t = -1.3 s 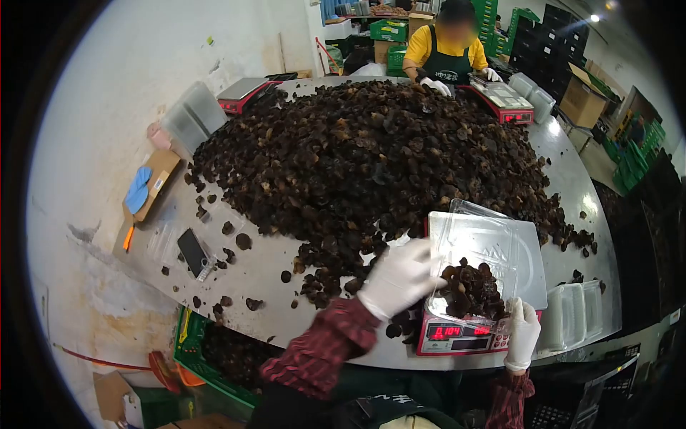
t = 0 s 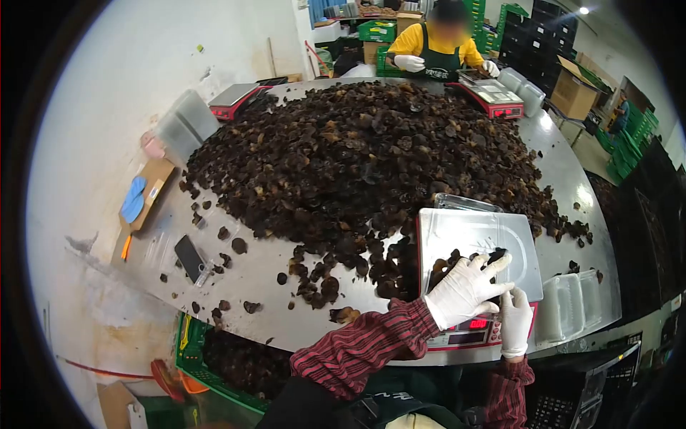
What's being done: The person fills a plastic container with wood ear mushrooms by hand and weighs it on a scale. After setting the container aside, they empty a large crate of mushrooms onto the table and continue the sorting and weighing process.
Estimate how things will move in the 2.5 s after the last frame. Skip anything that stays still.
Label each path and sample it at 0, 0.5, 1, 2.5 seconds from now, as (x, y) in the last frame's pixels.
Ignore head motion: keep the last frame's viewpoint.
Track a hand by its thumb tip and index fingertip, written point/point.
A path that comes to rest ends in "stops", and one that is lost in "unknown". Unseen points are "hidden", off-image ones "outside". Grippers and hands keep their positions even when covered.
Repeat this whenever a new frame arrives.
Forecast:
handful of wood ear mushrooms: hidden (332, 232) (344, 242) (479, 276)
left hand: (495, 306)/(511, 281) (330, 241)/(336, 238) (342, 250)/(351, 239) (487, 298)/(502, 270)
right hand: (505, 290)/(505, 288) (520, 294)/(516, 295) (523, 299)/(518, 298) (501, 292)/(509, 283)

